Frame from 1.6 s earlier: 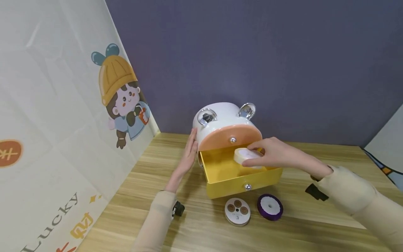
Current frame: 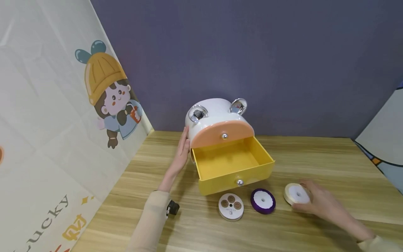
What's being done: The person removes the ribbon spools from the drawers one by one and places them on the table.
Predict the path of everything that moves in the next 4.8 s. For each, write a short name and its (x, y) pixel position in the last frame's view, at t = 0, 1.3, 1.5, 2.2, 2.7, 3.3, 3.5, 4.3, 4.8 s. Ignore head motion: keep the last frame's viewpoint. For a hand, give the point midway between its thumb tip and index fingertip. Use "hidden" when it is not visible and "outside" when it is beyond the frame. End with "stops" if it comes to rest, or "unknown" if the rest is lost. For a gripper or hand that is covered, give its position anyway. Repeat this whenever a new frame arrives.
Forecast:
yellow drawer: (233, 166) (233, 166) (233, 166) (233, 166) (229, 160) (225, 155) (225, 154) (222, 150) (223, 151)
right hand: (299, 195) (262, 192) (251, 191) (241, 187) (234, 177) (229, 165) (228, 162) (224, 156) (224, 156)

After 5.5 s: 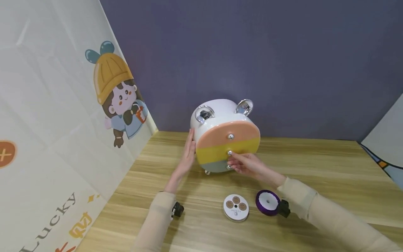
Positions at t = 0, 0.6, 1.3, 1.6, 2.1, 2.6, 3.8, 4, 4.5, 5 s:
gray-green drawer: (223, 167) (223, 167) (227, 164) (227, 165) (229, 166) (231, 170) (233, 174) stops
right hand: (231, 159) (230, 169) (229, 169) (228, 170) (230, 175) (233, 182) (241, 198) (245, 198) (233, 178) (227, 177)

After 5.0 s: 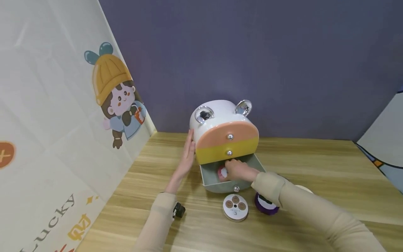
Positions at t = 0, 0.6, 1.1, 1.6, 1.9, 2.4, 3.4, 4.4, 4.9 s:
pink ribbon spool: (226, 173) (227, 170) (233, 169) (266, 163) (297, 170) (332, 188) (332, 195) stops
right hand: (227, 177) (228, 177) (237, 172) (262, 165) (295, 171) (334, 188) (335, 196) (262, 197) (241, 198)

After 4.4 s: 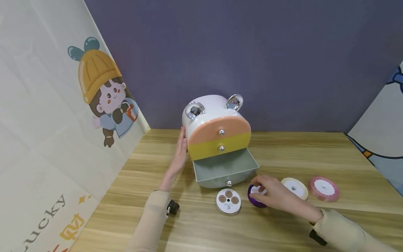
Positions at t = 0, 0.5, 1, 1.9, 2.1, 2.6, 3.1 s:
gray-green drawer: (225, 169) (225, 169) (225, 168) (223, 164) (223, 163) (221, 161) (219, 160)
right hand: (253, 191) (234, 193) (230, 186) (226, 176) (225, 174) (223, 168) (222, 166)

